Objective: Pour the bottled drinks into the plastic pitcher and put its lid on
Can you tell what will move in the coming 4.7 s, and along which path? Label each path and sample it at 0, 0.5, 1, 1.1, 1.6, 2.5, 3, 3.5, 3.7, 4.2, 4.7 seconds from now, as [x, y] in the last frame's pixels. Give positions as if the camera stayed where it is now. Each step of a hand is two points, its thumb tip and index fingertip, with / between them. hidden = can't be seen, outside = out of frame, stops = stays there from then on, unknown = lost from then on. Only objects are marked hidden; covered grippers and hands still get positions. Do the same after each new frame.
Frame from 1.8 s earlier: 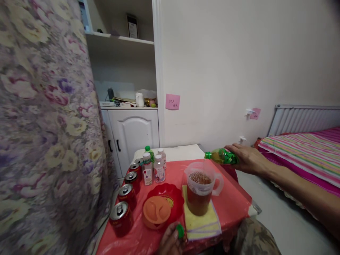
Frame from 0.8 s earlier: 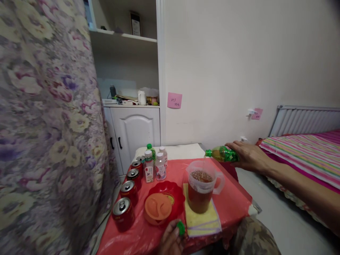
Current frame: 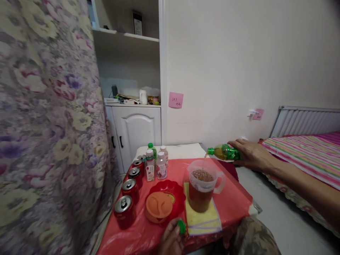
green plastic tea bottle: [231, 152] [233, 151] [235, 152] [235, 152] [236, 152] [236, 150] stops
right hand: [233, 159]/[229, 147] [234, 157]/[230, 147] [235, 157]/[231, 147] [236, 156]/[231, 147] [236, 157]/[232, 146] [240, 155]/[233, 144] [240, 155]/[234, 143] [241, 154]/[234, 142] [241, 154]/[234, 143] [241, 153]/[234, 141] [239, 153]/[233, 141]

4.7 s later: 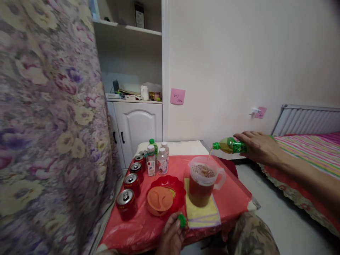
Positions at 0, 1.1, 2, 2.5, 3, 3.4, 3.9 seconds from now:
green plastic tea bottle: [237, 145] [239, 144] [236, 143] [233, 142] [233, 141] [233, 139] [229, 141]
right hand: [240, 150]/[234, 138] [240, 148]/[233, 138] [237, 146]/[230, 137] [234, 145]/[226, 137] [236, 140]/[226, 136] [236, 138]/[225, 136] [230, 136]/[220, 138]

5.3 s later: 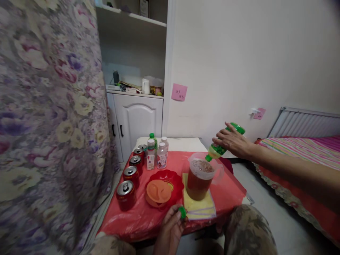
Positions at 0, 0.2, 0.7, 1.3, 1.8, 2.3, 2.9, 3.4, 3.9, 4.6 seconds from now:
green plastic tea bottle: [225, 142] [227, 145] [227, 144] [229, 145] [234, 174] [193, 216] [196, 217] stops
green bottle cap: [183, 212] [184, 212] [183, 212] [184, 212] [182, 212] [172, 198] [190, 200] stops
left hand: [182, 213]/[180, 208] [182, 212]/[181, 208] [183, 212]/[181, 208] [183, 212]/[181, 207] [181, 212]/[180, 207] [173, 199]/[172, 195] [195, 201]/[194, 197] [194, 199]/[192, 196] [191, 201]/[190, 196] [189, 202]/[186, 193]
right hand: [221, 142]/[215, 142] [224, 144]/[217, 144] [226, 144]/[218, 143] [226, 145]/[219, 143] [230, 189]/[219, 162] [197, 240]/[182, 209] unknown

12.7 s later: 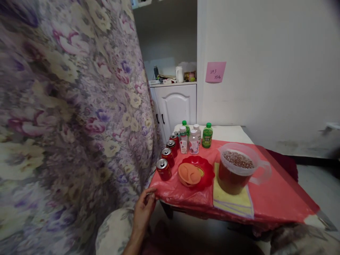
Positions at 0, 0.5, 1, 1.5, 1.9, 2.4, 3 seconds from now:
left hand: [156, 192]/[156, 190] [175, 187]/[178, 185] [179, 176]/[182, 174] [178, 179]/[180, 173] stops

